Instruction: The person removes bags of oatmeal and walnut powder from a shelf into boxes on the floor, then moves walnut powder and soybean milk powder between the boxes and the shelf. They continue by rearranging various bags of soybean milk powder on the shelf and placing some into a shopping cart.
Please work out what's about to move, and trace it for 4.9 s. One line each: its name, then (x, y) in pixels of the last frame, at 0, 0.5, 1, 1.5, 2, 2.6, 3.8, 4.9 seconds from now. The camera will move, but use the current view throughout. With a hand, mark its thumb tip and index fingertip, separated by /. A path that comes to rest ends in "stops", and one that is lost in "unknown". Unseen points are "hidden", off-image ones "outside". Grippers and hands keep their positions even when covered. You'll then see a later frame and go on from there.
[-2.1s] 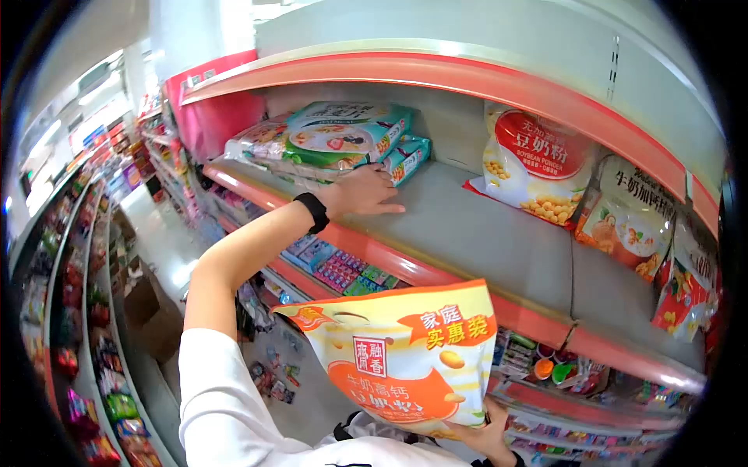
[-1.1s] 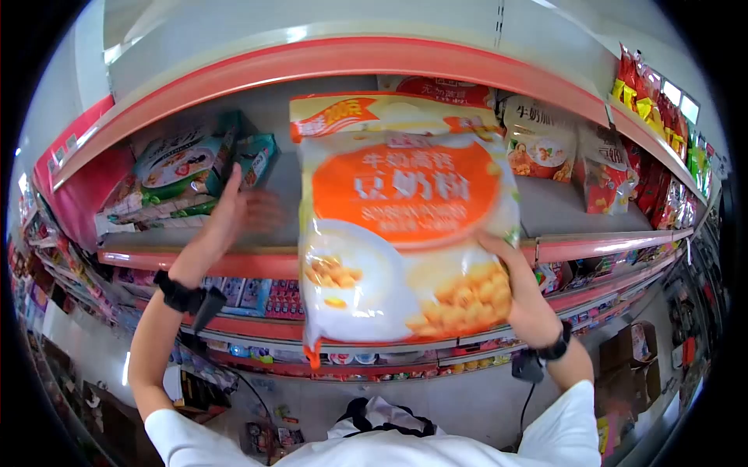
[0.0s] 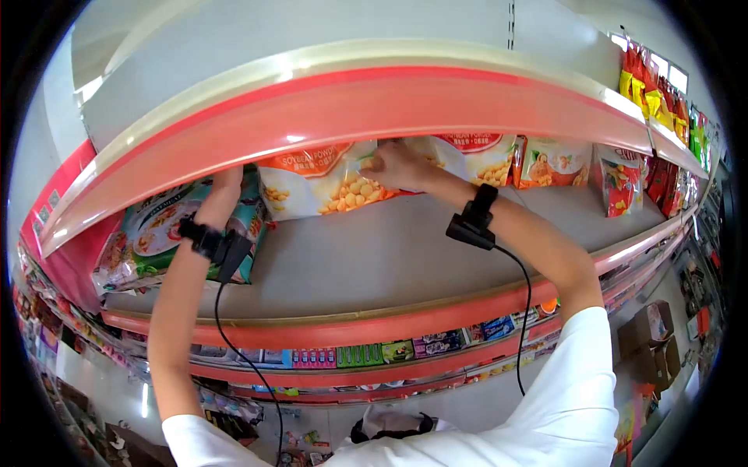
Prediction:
orange and white soybean milk powder bag: (321, 173) (333, 165) (345, 142) (345, 142) (360, 159) (329, 186) (383, 153) (662, 212)
left hand: (239, 132)/(251, 145) (312, 171)/(309, 175) (478, 239)/(460, 224) (408, 159)/(397, 161) (336, 125)/(325, 124) (254, 158)/(261, 178) (391, 183)/(369, 167) (665, 252)/(668, 239)
right hand: (358, 174)/(377, 169) (340, 185)/(346, 178) (581, 380)/(579, 357) (648, 373)/(649, 359) (644, 318)/(640, 305) (627, 305)/(621, 295) (630, 327)/(623, 316) (670, 346)/(668, 340)

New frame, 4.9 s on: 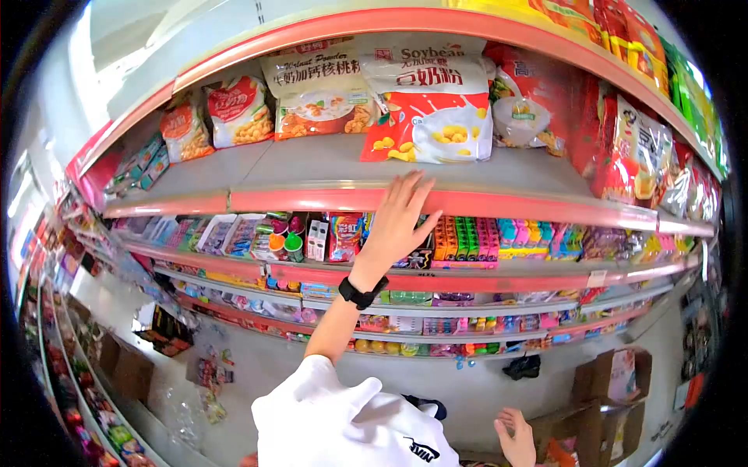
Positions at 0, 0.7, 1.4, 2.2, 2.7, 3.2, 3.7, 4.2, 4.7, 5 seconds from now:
blue-edged oatmeal bag: hidden hidden hidden outside outside outside outside (563, 463) (557, 444) (557, 444)
orange oatmeal bag: hidden hidden hidden (554, 466) (554, 466) (554, 466) (554, 466) (552, 464) (551, 448) (551, 448)
left hand: (437, 213)/(434, 183) (461, 214)/(447, 184) (426, 211)/(418, 185) unknown
right hand: (499, 424)/(507, 411) (523, 394)/(526, 379) (469, 391)/(475, 380) unknown

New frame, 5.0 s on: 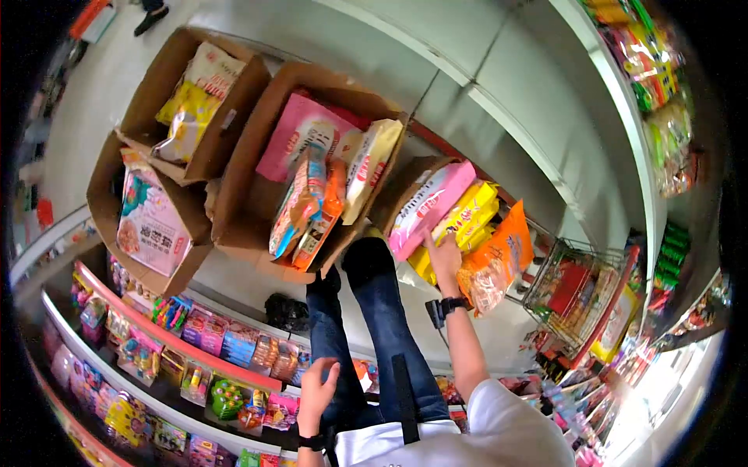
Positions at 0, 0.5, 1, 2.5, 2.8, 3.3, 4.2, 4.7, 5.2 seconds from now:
yellow and white soybean milk powder bag: (463, 216) (463, 216) (475, 220) (500, 246) (492, 299) hidden outside outside outside
pink and white oatmeal bag: (430, 208) (430, 208) (428, 207) (284, 196) stops
left hand: (337, 366)/(334, 362) (412, 283)/(403, 275) (433, 235)/(413, 235) (341, 272)/(325, 271) (376, 315)/(362, 284) outside outside outside outside
right hand: (425, 234)/(440, 244) (434, 237)/(442, 251) (471, 258)/(469, 266) (524, 281)/(524, 294) (564, 304)/(581, 318) unknown

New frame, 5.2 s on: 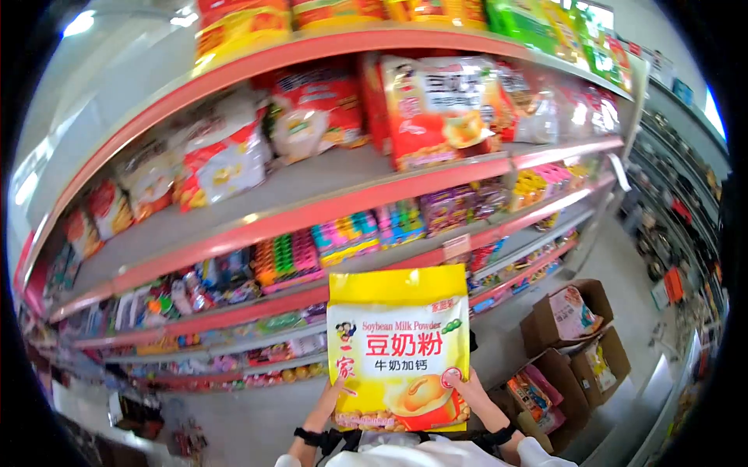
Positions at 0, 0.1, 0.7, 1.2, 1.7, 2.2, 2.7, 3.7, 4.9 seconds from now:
yellow and white soybean milk powder bag: (399, 348) (373, 355) (207, 400) (184, 407) (172, 399) (169, 426) (165, 442) (173, 425) outside
left hand: (341, 379)/(345, 374) (315, 386)/(321, 380) (180, 428)/(187, 418) (169, 441)/(172, 436) (153, 438)/(154, 426) (161, 460)/(161, 453) outside (174, 455)/(182, 457) outside
right hand: (444, 376)/(448, 362) (419, 384)/(424, 370) (233, 421)/(244, 401) (209, 413)/(213, 397) (213, 395)/(213, 389) (184, 388)/(190, 390) (155, 392)/(167, 394) (166, 376)/(175, 386) (192, 434)/(204, 440)

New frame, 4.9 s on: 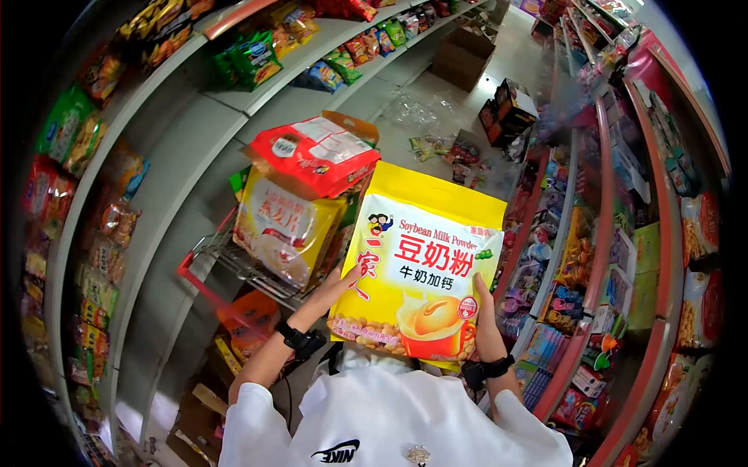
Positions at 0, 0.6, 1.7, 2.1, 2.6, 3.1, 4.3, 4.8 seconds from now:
yellow and white soybean milk powder bag: (421, 263) (440, 313) (490, 268) (492, 252) (508, 227) (514, 202) (540, 186) (542, 201)
red soybean milk powder bag with brown top: (316, 152) (316, 152) (316, 152) (316, 152) (316, 152) (320, 154) (352, 140) (361, 128)
yellow oatmeal bag: (284, 224) (284, 224) (268, 223) (277, 212) (286, 190) (270, 196) (270, 196) hidden
left hand: (358, 265)/(366, 261) (335, 266)/(329, 242) (288, 232)/(287, 225) (302, 223)/(300, 218) (330, 216)/(326, 210) (298, 199)/(307, 220) (415, 115)/(409, 128) (424, 125)/(414, 130)
right hand: (477, 277)/(464, 271) (480, 341)/(475, 331) (514, 290)/(514, 291) (517, 270)/(517, 272) (534, 244)/(533, 248) (540, 213)/(539, 219) (563, 201)/(564, 204) (557, 218)/(560, 221)

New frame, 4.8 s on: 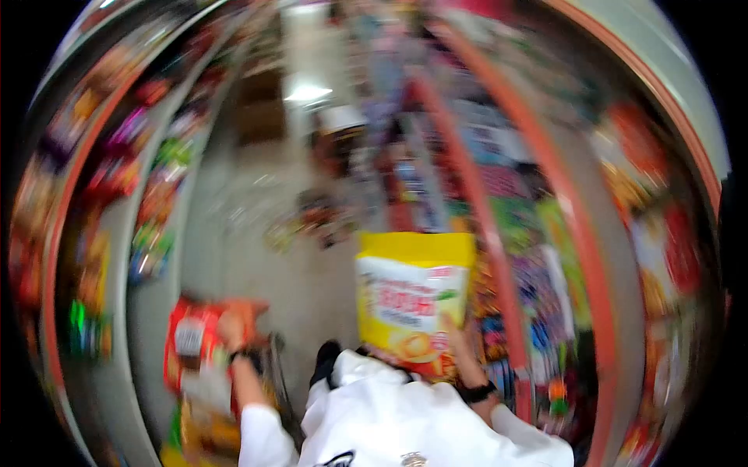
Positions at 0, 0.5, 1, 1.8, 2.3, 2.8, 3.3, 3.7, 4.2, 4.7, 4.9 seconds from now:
yellow and white soybean milk powder bag: (414, 301) (430, 312) (398, 333) (387, 381) (385, 420) (357, 460) outside outside outside (209, 450) (206, 422)
red soybean milk powder bag with brown top: (201, 344) hidden hidden hidden (199, 306) (215, 291) (341, 348) (432, 435) (445, 465) outside outside
left hand: (240, 301)/(237, 309) (351, 264)/(344, 259) (353, 292)/(351, 284) (344, 329)/(345, 324) (197, 305)/(208, 312) (167, 280)/(175, 268) (310, 350)/(325, 320) (428, 423)/(453, 408) (461, 452)/(479, 443) outside outside
right hand: (444, 314)/(452, 304) (434, 327)/(454, 326) (399, 350)/(428, 348) (390, 402)/(421, 388) (384, 454)/(399, 446) outside outside outside outside (203, 435)/(201, 430) (214, 405)/(212, 405)

